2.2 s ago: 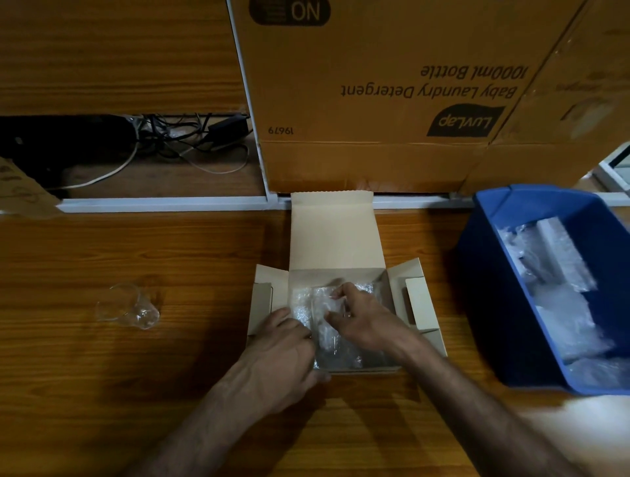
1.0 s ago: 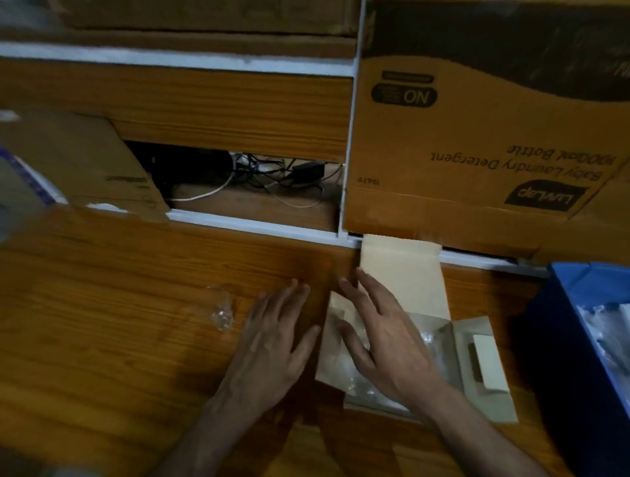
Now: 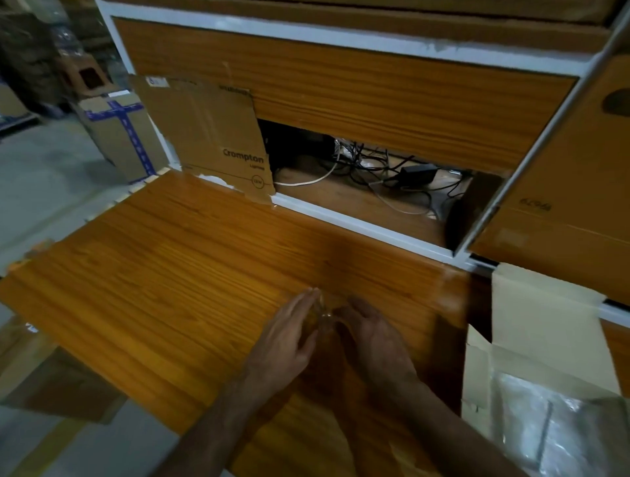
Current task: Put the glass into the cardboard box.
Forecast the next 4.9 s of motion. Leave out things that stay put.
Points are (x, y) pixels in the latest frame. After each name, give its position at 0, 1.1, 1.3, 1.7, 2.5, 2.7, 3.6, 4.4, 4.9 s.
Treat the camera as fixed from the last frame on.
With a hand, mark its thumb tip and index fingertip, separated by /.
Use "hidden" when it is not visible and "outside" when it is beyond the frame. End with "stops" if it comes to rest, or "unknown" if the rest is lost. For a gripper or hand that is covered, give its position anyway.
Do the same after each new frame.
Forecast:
clear drinking glass: (326, 311) outside outside outside outside outside outside outside outside
left hand: (318, 330)/(315, 288) outside outside outside outside outside outside outside outside
right hand: (334, 330)/(328, 310) outside outside outside outside outside outside outside outside

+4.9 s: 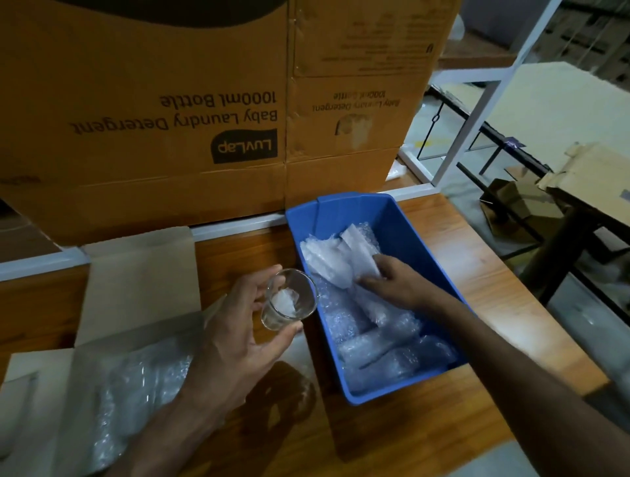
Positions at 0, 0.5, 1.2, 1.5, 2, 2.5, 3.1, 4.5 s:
clear drinking glass: (288, 299) (269, 298) (174, 351) (135, 381) (116, 387) (113, 376) (150, 358) (175, 374)
small white foam block: (283, 304) (262, 303) (160, 377) (105, 416) (90, 418) hidden hidden hidden
white foam wrap piece: (366, 275) (320, 274) (36, 422) (22, 430) outside outside (35, 409) hidden
left hand: (302, 339)/(282, 272) (282, 333)/(259, 269) (203, 370)/(174, 308) (172, 388)/(131, 327) (150, 392)/(107, 331) (128, 383)/(100, 325) (161, 395)/(131, 330) (132, 371)/(126, 355)
right hand: (357, 280)/(365, 279) (351, 286)/(333, 260) (181, 339)/(185, 351) (159, 353)/(125, 349) (131, 355)/(113, 353) (144, 371)/(115, 344) (114, 389)/(135, 326) (151, 412)/(167, 349)

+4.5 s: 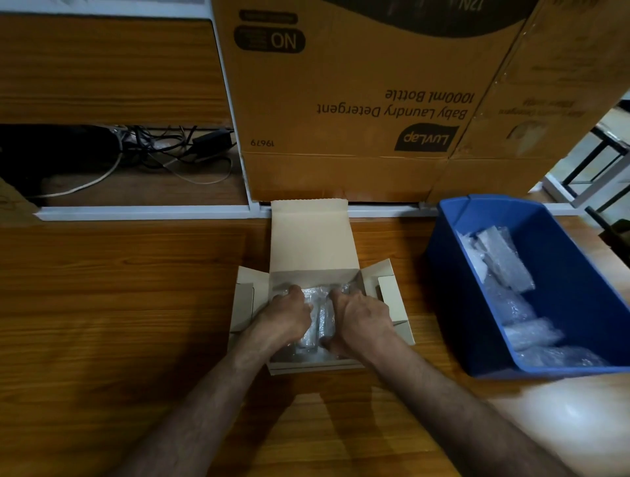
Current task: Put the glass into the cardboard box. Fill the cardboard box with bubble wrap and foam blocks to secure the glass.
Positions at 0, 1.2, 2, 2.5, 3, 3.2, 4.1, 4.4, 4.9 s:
left hand: (308, 302)/(297, 291) (308, 297)/(297, 288) (323, 306)/(308, 274) (414, 288)/(407, 252) (526, 280)/(513, 238) (535, 267)/(515, 229) (513, 263)/(498, 241) (511, 260)/(498, 241) (514, 266)/(507, 250)
right hand: (324, 337)/(336, 292) (338, 335)/(330, 297) (337, 317)/(330, 288) (435, 297)/(438, 262) (533, 295)/(541, 266) (533, 279)/(536, 257) (483, 269)/(486, 253) (488, 282)/(486, 272) (526, 343)/(503, 331)

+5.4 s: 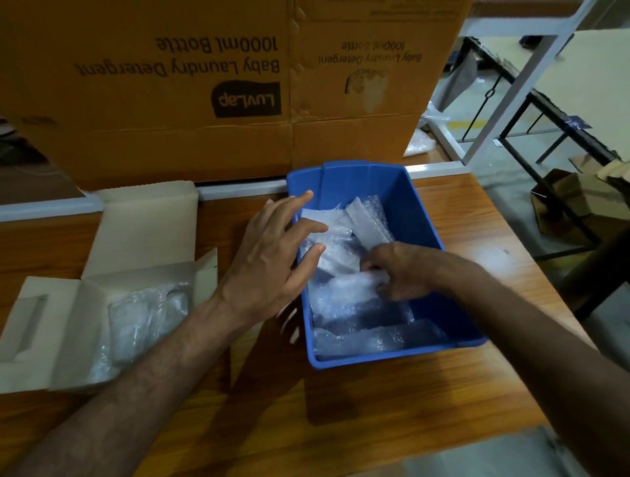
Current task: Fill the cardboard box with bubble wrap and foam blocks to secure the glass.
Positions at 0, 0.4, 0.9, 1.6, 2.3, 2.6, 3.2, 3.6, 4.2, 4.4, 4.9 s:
rolled bubble wrap: (349, 289) (243, 229) (71, 254) (84, 285) (117, 286) (130, 287) (128, 288) (136, 289) stops
left hand: (319, 246)/(322, 228) (252, 251)/(233, 181) (72, 258)/(55, 200) (90, 283)/(90, 261) (99, 301)/(115, 284) (101, 313)/(118, 293) (128, 322)/(130, 277) (132, 329)/(123, 275) (140, 292)/(127, 236) (189, 291)/(185, 230) (340, 309)/(345, 249)
right hand: (379, 290)/(362, 280) (274, 238)/(283, 224) (155, 270)/(127, 216) (134, 307)/(112, 257) (146, 310)/(129, 269) (155, 308)/(144, 276) (125, 326)/(146, 291) (123, 334)/(149, 283) (138, 302)/(165, 246) (215, 293)/(241, 240) (364, 310)/(375, 266)

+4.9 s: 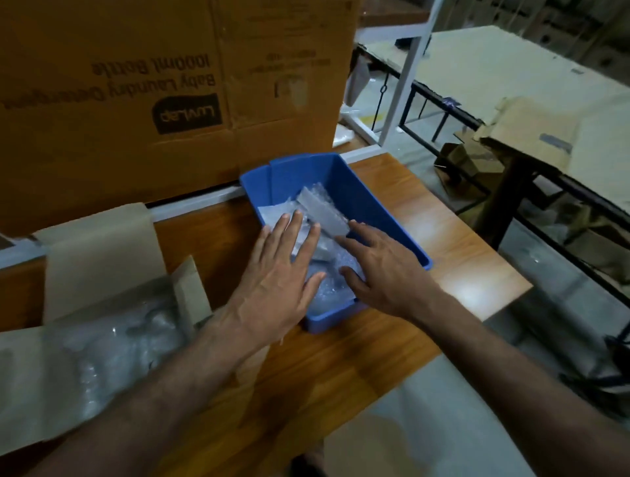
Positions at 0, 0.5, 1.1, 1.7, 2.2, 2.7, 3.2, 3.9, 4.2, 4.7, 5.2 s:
folded bubble wrap strip: (354, 293) (343, 298) (328, 251) (251, 250) (109, 319) (90, 358) (106, 386) (105, 388) (125, 389) (118, 395) (117, 397)
left hand: (323, 269)/(314, 220) (330, 251)/(321, 209) (336, 260)/(319, 211) (219, 261)/(222, 249) (58, 347)/(77, 318) (79, 401)/(64, 338) (69, 414)/(76, 400) (105, 429)/(114, 369) (80, 436)/(125, 375) (70, 442)/(118, 394) (93, 425)/(119, 410)
right hand: (340, 267)/(339, 232) (358, 294)/(334, 285) (345, 245)/(334, 245) (291, 236)/(279, 236) (126, 348)/(123, 325) (158, 379)/(98, 337) (142, 398)/(117, 385) (149, 421)/(90, 375) (178, 438)/(146, 384) (147, 413)/(109, 373) (131, 415)/(117, 391)

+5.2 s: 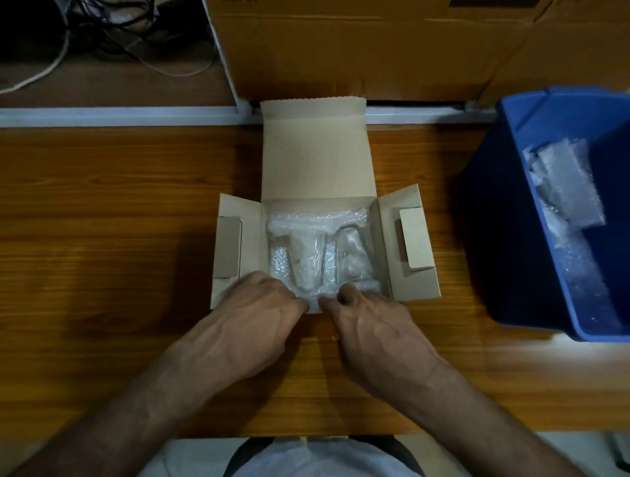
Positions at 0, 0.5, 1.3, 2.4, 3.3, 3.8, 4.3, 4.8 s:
clear drinking glass: (352, 256) (352, 256) (352, 256) (347, 253) (338, 254) (346, 253) (336, 251) (335, 250)
white foam wrap piece: (353, 262) (353, 262) (353, 262) (347, 259) (338, 262) (345, 261) (335, 256) (334, 253)
left hand: (295, 314)/(311, 309) (318, 312)/(319, 299) (293, 315)/(323, 290) (323, 258)/(293, 216) (282, 314)/(309, 289) (262, 366)/(282, 329) (281, 308)/(320, 270) (284, 312)/(329, 273)
right hand: (331, 324)/(317, 293) (331, 331)/(314, 282) (333, 332)/(322, 294) (350, 286)/(344, 243) (339, 335)/(324, 285) (325, 318)/(330, 296) (318, 300)/(318, 263) (320, 311)/(316, 255)

